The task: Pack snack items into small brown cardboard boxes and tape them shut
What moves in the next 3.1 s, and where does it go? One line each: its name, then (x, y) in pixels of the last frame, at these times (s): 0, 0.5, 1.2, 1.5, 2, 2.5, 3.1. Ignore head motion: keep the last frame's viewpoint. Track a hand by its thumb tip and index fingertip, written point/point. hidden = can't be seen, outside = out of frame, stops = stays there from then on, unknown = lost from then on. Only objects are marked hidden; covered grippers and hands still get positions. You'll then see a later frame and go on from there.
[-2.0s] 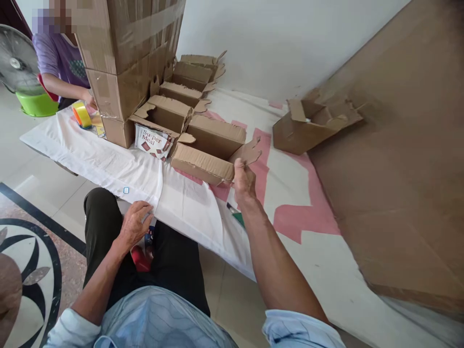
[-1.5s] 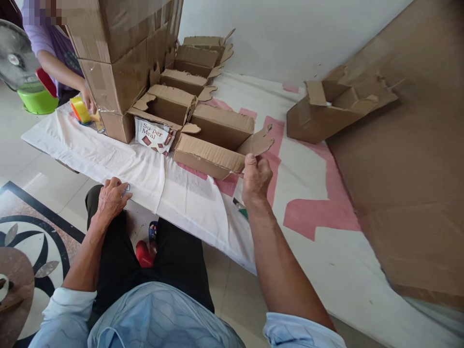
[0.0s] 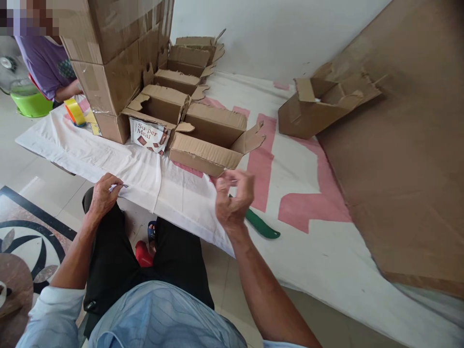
small blue-edged white sticker: (123, 186) (148, 205) (152, 204) (151, 205) (106, 175) (94, 126) hidden
left hand: (120, 186)/(123, 187) (142, 202)/(148, 208) (150, 205)/(148, 206) (153, 208)/(148, 209) (108, 175)/(107, 178) (98, 128)/(94, 131) (101, 134)/(98, 130)
right hand: (214, 178)/(217, 175) (150, 203)/(151, 211) (151, 205)/(155, 210) (151, 205)/(155, 211) (169, 201)/(167, 206) stops

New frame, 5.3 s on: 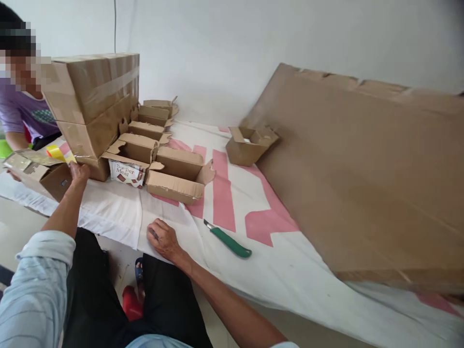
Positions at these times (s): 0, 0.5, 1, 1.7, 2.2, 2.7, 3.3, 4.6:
open empty cardboard box: (177, 175) (177, 175) (177, 175) (177, 175) (177, 175) (177, 175) (182, 169) (187, 172)
green utility knife: (228, 241) (228, 241) (228, 241) (239, 231) (274, 243) stops
right hand: (150, 232)/(147, 234) (148, 228)/(145, 227) (171, 224)/(167, 222) (236, 230)/(236, 232) (226, 235)/(222, 232) (213, 191)/(217, 181) (201, 179)/(199, 173) (213, 182)/(211, 187)

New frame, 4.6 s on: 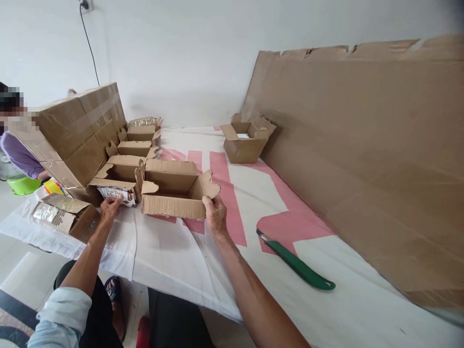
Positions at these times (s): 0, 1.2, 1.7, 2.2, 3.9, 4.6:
open empty cardboard box: (173, 190) (173, 191) (172, 192) (171, 192) (167, 199) (134, 185)
Super Meal snack packet: (118, 195) hidden (118, 195) (120, 189) (123, 172) hidden
open small cardboard box: (123, 171) hidden (122, 169) (125, 167) (132, 152) (132, 152)
right hand: (204, 196)/(205, 200) (206, 197)/(204, 200) (204, 197)/(203, 201) (203, 198)/(202, 202) (199, 198)/(201, 206) (189, 205)/(189, 207)

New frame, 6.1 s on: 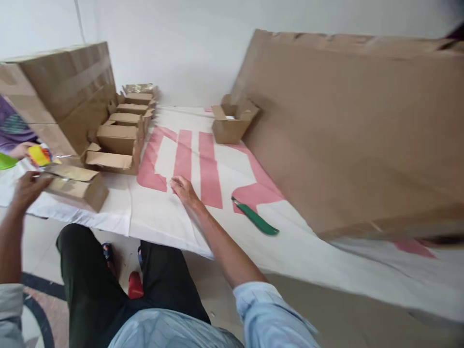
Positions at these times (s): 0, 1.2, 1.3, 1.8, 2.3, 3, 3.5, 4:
green utility knife: (256, 218) (256, 218) (256, 218) (256, 218) (256, 218) (252, 210) (215, 207) (178, 204)
taped cardboard box with printed flaps: (74, 187) (147, 206) (148, 205) (151, 206) (144, 209) (144, 202) (144, 201) (139, 206)
left hand: (60, 172)/(53, 178) (112, 209)/(115, 205) (112, 209)/(115, 203) (109, 216)/(108, 209) (112, 223)/(111, 217) (117, 203)/(119, 195) (121, 201)/(123, 192) (111, 211)/(115, 200)
right hand: (168, 181)/(169, 182) (174, 189)/(166, 190) (176, 190)/(167, 191) (183, 195)/(176, 187) (165, 206)/(166, 190) (246, 211)/(247, 210) (217, 198)/(211, 207) (180, 198)/(178, 209)

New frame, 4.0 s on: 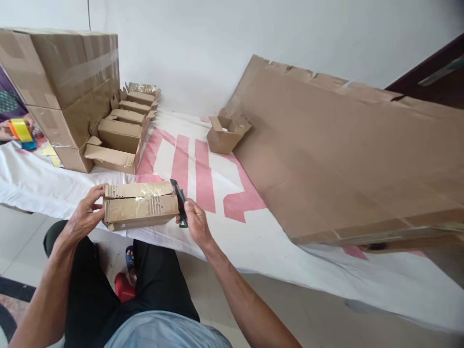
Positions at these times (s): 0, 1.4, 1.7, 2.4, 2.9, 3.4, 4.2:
green utility knife: (181, 205) (162, 204) (159, 204) (146, 191) (212, 181) (208, 208) (215, 219)
left hand: (113, 207)/(116, 196) (114, 222)/(120, 207) (114, 222)/(120, 206) (112, 212)/(120, 197) (111, 211)/(118, 196) (115, 209)/(115, 186) (118, 224)/(114, 180)
right hand: (186, 198)/(179, 209) (166, 205)/(151, 201) (166, 204)/(151, 202) (152, 189)/(153, 194) (213, 188)/(208, 186) (199, 205)/(197, 197) (157, 221)/(155, 178)

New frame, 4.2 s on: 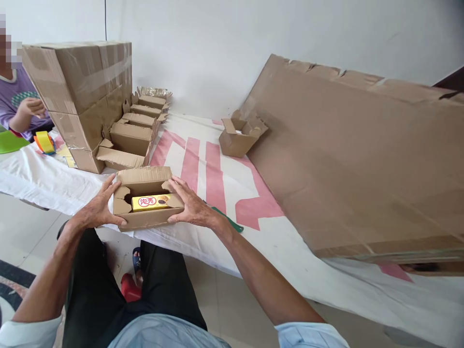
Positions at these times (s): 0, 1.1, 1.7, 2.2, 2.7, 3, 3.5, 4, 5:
taped cardboard box with printed flaps: (147, 202) (151, 205) (154, 205) (152, 207) (154, 205) (150, 205) (150, 205) (152, 208) (149, 215)
yellow snack box: (151, 202) (151, 202) (151, 202) (151, 202) (151, 202) (154, 208) (153, 206) (151, 186) (144, 155)
left hand: (127, 223)/(124, 180) (135, 226)/(129, 185) (138, 226)/(132, 204) (142, 229)/(134, 200) (145, 221)/(135, 206) (115, 201)/(112, 194) (132, 214)/(120, 192) (130, 207)/(117, 189) (138, 181)/(131, 151)
right hand: (165, 222)/(164, 179) (174, 186)/(174, 176) (186, 192)/(186, 179) (170, 207)/(164, 201) (183, 197)/(183, 198) (178, 200)/(173, 199) (169, 205)/(169, 202) (171, 183)/(167, 177) (160, 168)/(153, 158)

